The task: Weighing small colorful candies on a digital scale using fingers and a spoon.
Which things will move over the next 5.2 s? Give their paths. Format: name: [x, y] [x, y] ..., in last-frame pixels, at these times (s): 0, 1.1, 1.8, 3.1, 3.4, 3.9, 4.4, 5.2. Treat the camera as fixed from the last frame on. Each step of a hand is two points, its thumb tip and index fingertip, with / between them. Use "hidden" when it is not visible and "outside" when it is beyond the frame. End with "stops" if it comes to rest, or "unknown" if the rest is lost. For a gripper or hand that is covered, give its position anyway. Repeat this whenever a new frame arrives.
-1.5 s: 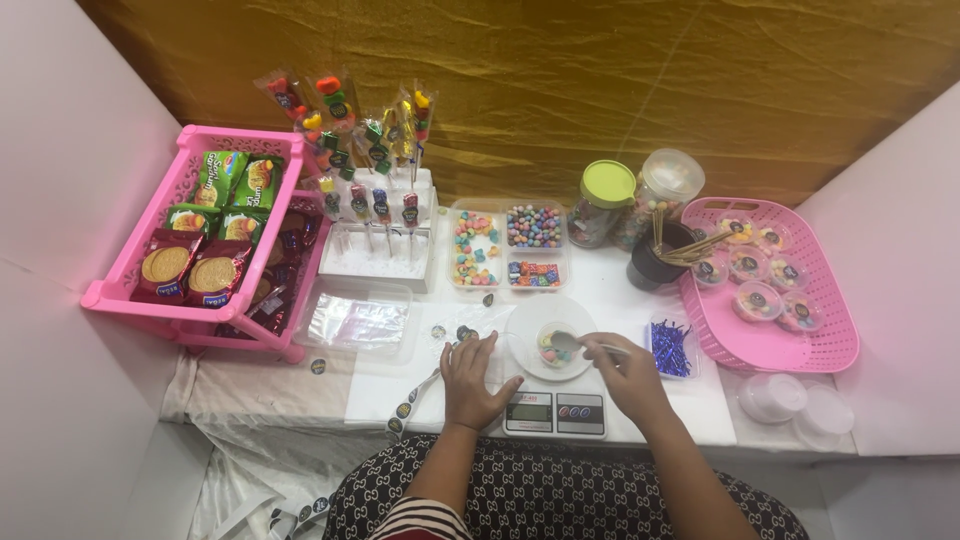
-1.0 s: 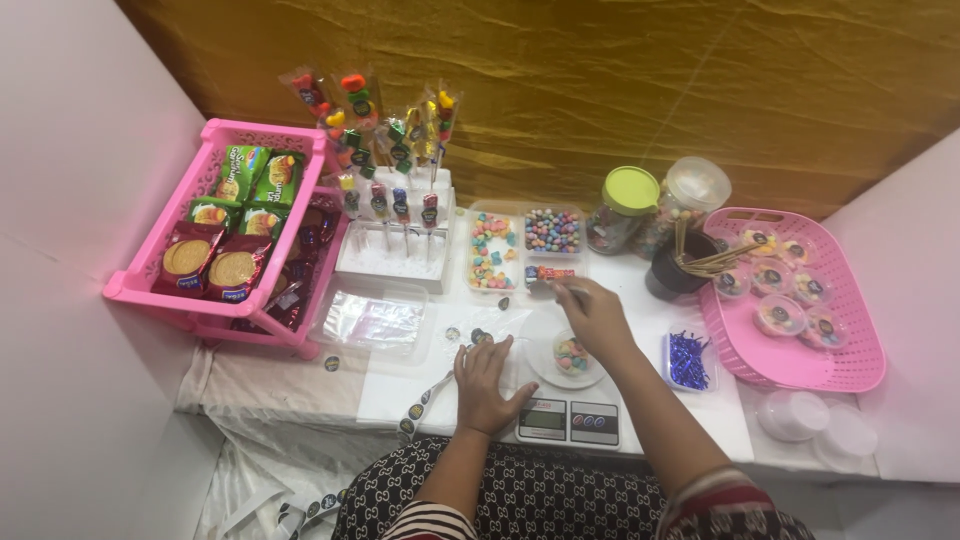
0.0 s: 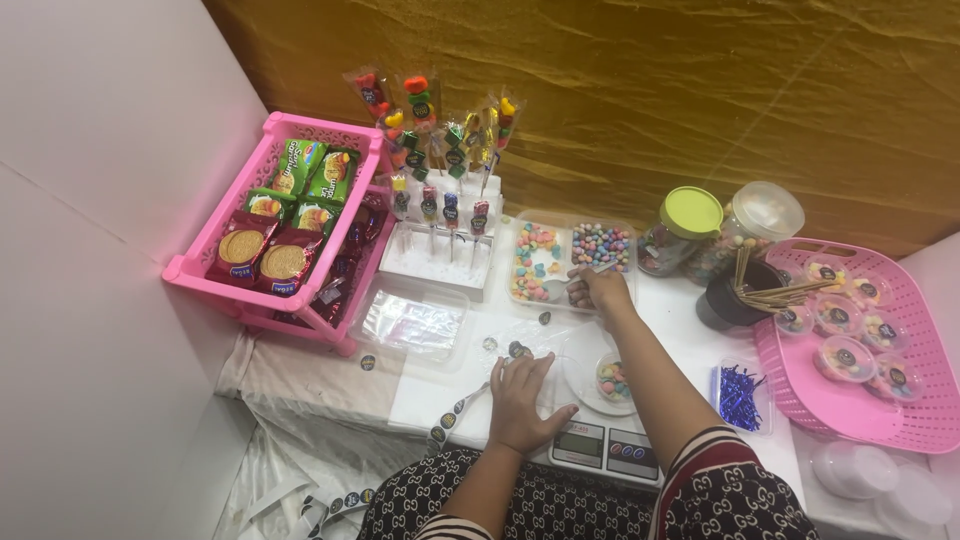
small metal spoon: [570, 279] [582, 277] [619, 294] [653, 382] [638, 396] [646, 401] [640, 399] [648, 399]
right hand: [584, 268]/[570, 277] [594, 268]/[581, 278] [633, 283]/[615, 287] [660, 378]/[648, 376] [638, 401]/[630, 390] [648, 407]/[637, 397] [641, 407]/[631, 395] [655, 418]/[647, 403]

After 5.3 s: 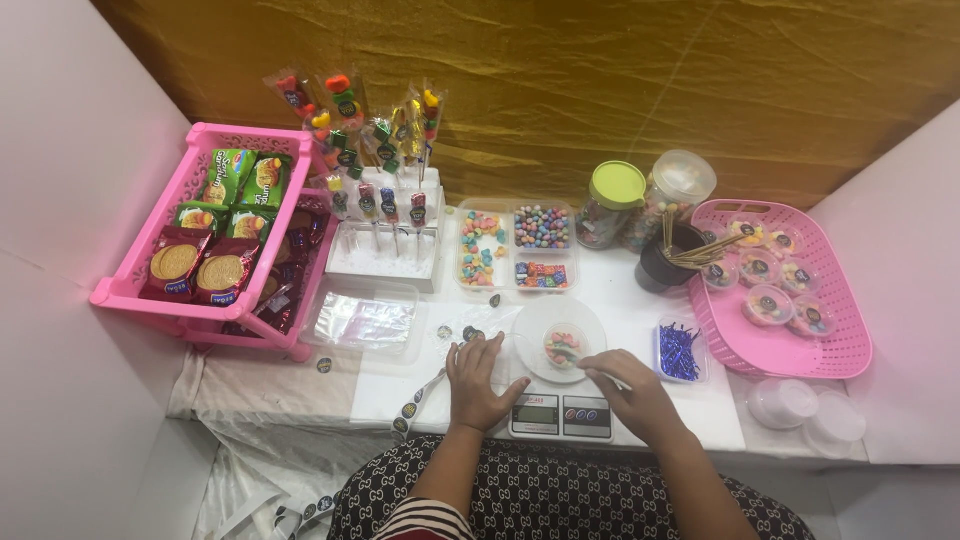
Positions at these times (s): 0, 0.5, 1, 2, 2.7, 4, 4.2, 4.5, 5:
small metal spoon: [583, 361] [588, 338] [506, 258] [527, 253] [590, 319] [581, 337] stops
right hand: [589, 377]/[581, 367] [595, 346]/[587, 340] [504, 261]/[496, 255] [534, 245]/[521, 249] [596, 311]/[591, 316] [584, 336]/[576, 337] [587, 342]/[579, 341] stops

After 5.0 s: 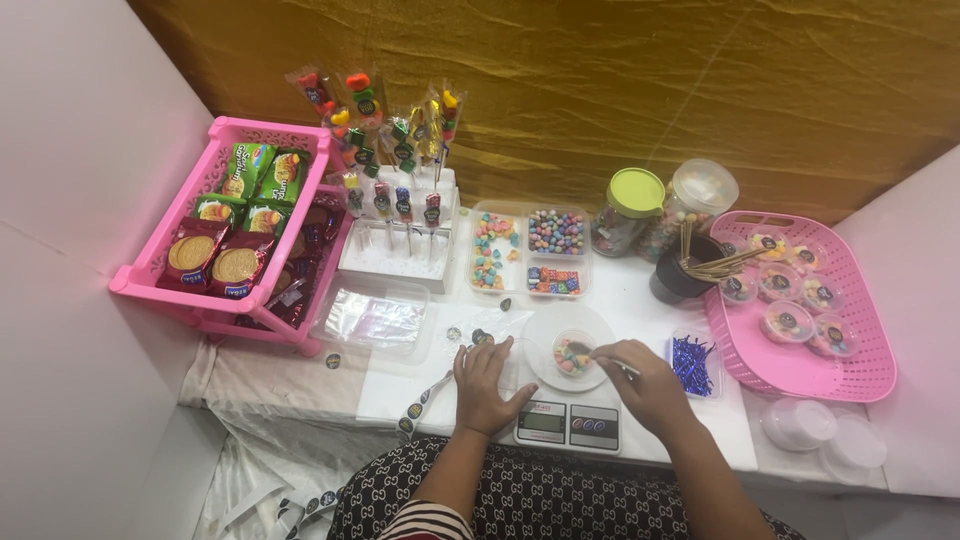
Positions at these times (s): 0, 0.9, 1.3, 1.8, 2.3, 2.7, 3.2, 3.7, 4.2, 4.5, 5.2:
small metal spoon: [597, 354] [592, 361] [567, 299] [520, 262] [531, 262] [534, 263] [595, 302] [597, 357] [596, 350] stops
right hand: [600, 359]/[592, 357] [597, 358]/[591, 361] [568, 293]/[560, 295] [518, 261]/[518, 263] [533, 255]/[524, 261] [540, 254]/[532, 260] [608, 294]/[593, 298] [598, 353]/[594, 353] [599, 343]/[593, 345] [603, 346]/[597, 349] [594, 361]/[588, 353]

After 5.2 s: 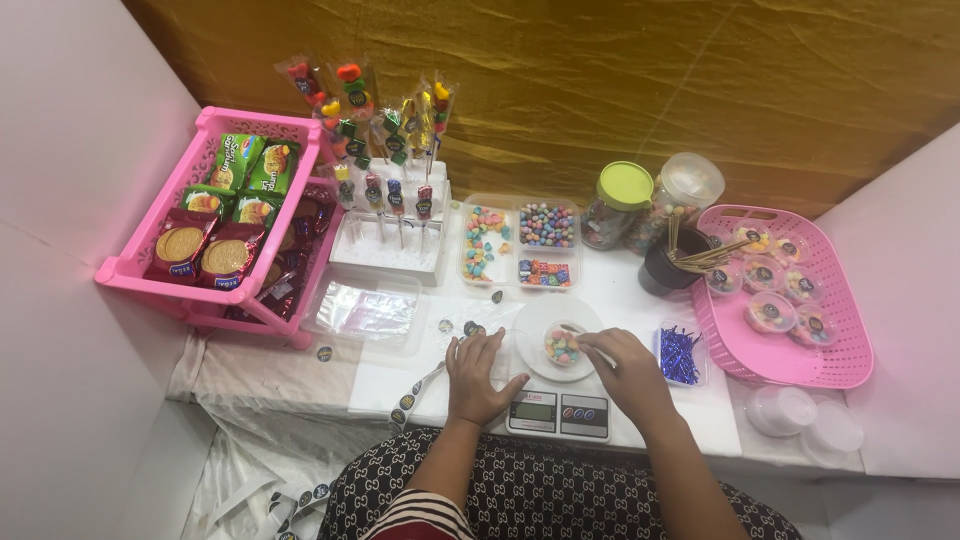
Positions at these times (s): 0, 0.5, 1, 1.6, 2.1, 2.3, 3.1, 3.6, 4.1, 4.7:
small metal spoon: [586, 336] [581, 353] [588, 354] [570, 296] [515, 246] [512, 247] [520, 246] [536, 252] [602, 304] [582, 347]
right hand: [585, 348]/[578, 341] [581, 358]/[570, 348] [590, 360]/[581, 350] [570, 297]/[565, 292] [513, 250]/[509, 243] [514, 247]/[508, 244] [527, 243]/[521, 244] [545, 247]/[537, 251] [617, 300]/[604, 297] [587, 348]/[579, 342]

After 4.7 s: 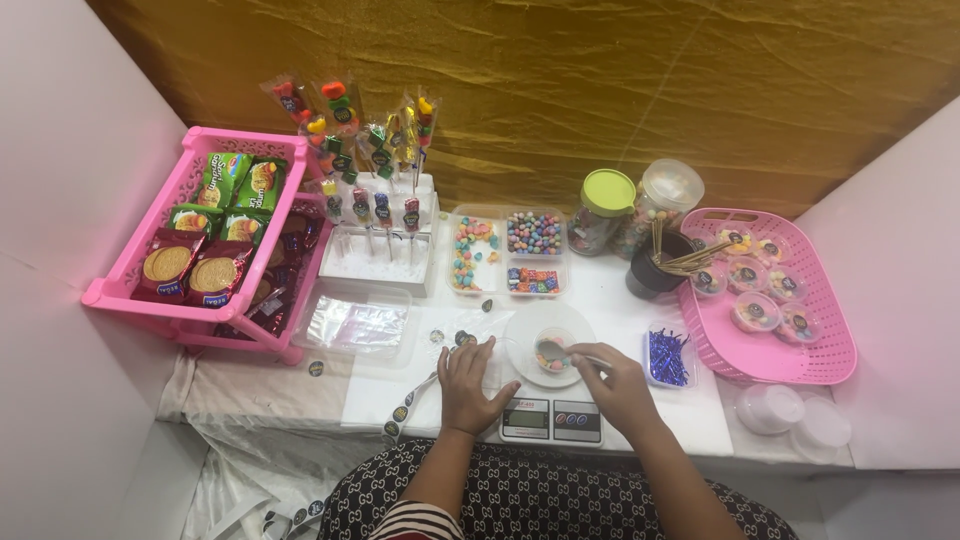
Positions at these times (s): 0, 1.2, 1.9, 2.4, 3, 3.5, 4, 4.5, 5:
small metal spoon: [571, 354] [574, 356] [580, 355] [577, 363] [578, 354] [560, 314] [481, 281] [486, 261] [484, 262]
right hand: [576, 355]/[568, 350] [580, 362]/[570, 356] [587, 364]/[577, 358] [583, 371]/[576, 361] [585, 361]/[574, 356] [565, 319]/[558, 312] [486, 287]/[476, 281] [489, 265]/[486, 258] [483, 265]/[478, 256]

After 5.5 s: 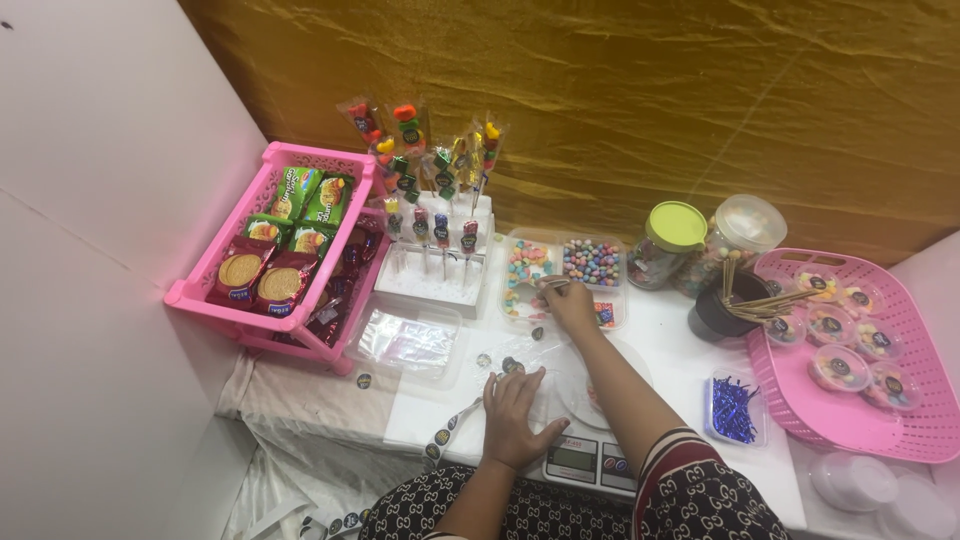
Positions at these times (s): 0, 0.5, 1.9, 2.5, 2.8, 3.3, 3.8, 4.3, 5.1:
small metal spoon: [545, 287] [549, 295] [654, 381] [644, 387] [632, 399] [644, 398] [646, 397] [638, 394] [540, 289]
right hand: [543, 287]/[539, 286] [538, 292]/[539, 306] [667, 377]/[656, 374] [650, 392]/[643, 384] [637, 409]/[627, 399] [650, 407]/[639, 396] [652, 410]/[639, 399] [641, 395]/[637, 389] [536, 291]/[529, 284]

